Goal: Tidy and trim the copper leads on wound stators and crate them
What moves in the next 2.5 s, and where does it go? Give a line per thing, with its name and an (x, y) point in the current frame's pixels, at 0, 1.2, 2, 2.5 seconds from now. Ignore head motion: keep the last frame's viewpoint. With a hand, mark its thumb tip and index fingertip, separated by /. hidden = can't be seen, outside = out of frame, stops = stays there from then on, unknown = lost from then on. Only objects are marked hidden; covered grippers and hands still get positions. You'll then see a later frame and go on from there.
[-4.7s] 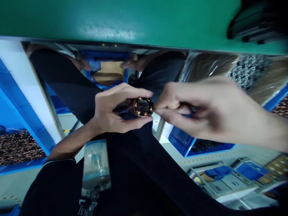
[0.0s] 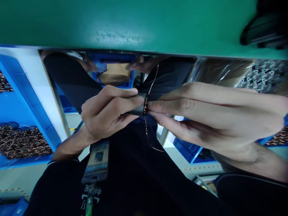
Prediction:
copper-wound stator: (140, 104) (142, 86) (163, 88) (158, 83)
left hand: (145, 112)/(139, 101) (165, 101)/(133, 81) (112, 70)/(114, 63) (160, 102)/(136, 68)
right hand: (156, 111)/(149, 109) (157, 120)/(150, 107) (135, 115)/(157, 55) (153, 102)/(156, 50)

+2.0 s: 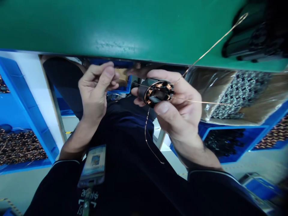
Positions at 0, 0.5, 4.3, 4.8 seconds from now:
copper-wound stator: (157, 94) (153, 88) hidden (95, 89)
left hand: (111, 76)/(113, 69) (155, 106)/(133, 75) (119, 94)/(122, 106) (104, 95)/(76, 67)
right hand: (132, 118)/(151, 65) (148, 106)/(149, 62) unknown

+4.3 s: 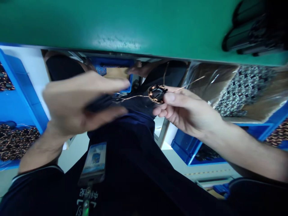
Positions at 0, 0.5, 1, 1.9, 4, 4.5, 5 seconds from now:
copper-wound stator: hidden (99, 82) (71, 35) outside stops
copper-wound stator: hidden hidden hidden hidden (125, 85) (135, 97) (119, 95)
left hand: (118, 86)/(121, 99) (104, 87)/(77, 58) (68, 39)/(47, 37) (143, 88)/(111, 43) (141, 98)/(141, 68) (138, 106)/(146, 83) (138, 102)/(134, 83)

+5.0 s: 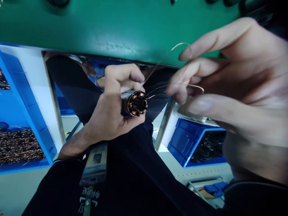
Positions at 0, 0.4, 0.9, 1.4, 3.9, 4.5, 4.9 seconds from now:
copper-wound stator: (135, 103) (138, 107) (147, 113) (147, 110) (149, 112) (150, 102) (143, 101)
left hand: (144, 107)/(144, 89) (154, 117)/(149, 96) (169, 116)/(161, 102) (169, 125)/(155, 98) (152, 124)/(157, 106) (161, 116)/(162, 90) (153, 108)/(159, 84)
right hand: (172, 103)/(180, 62) (179, 95)/(166, 77) (162, 111)/(148, 90) (161, 113)/(169, 110) unknown

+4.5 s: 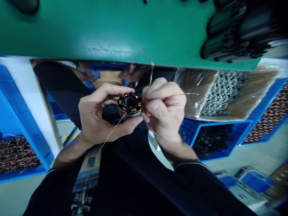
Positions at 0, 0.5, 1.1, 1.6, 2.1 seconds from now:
copper-wound stator: (130, 104) (123, 104) (131, 103) (136, 105) (136, 106)
left hand: (143, 118)/(138, 93) (136, 110)/(134, 87) (149, 111)/(145, 93) (150, 116)/(150, 98) (155, 120)/(152, 100)
right hand: (146, 102)/(143, 97) (156, 124)/(156, 99) (213, 103)/(184, 109) (193, 89)/(192, 112) (211, 88)/(199, 126)

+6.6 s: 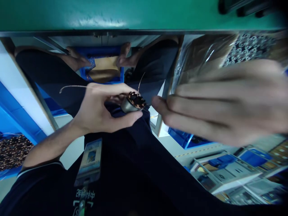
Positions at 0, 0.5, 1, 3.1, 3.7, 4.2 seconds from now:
copper-wound stator: (133, 103) (133, 102) (125, 106) (134, 78) (138, 67) (145, 61)
left hand: (140, 113)/(139, 101) (141, 104)/(138, 83) (140, 129)/(127, 90) (145, 99)/(123, 68) (92, 52)/(97, 54) (130, 74)/(110, 55)
right hand: (156, 103)/(180, 111) (148, 115)/(154, 116) (151, 108)/(158, 80) (137, 95)/(129, 59) (142, 80)/(134, 44) (133, 81)/(143, 32)

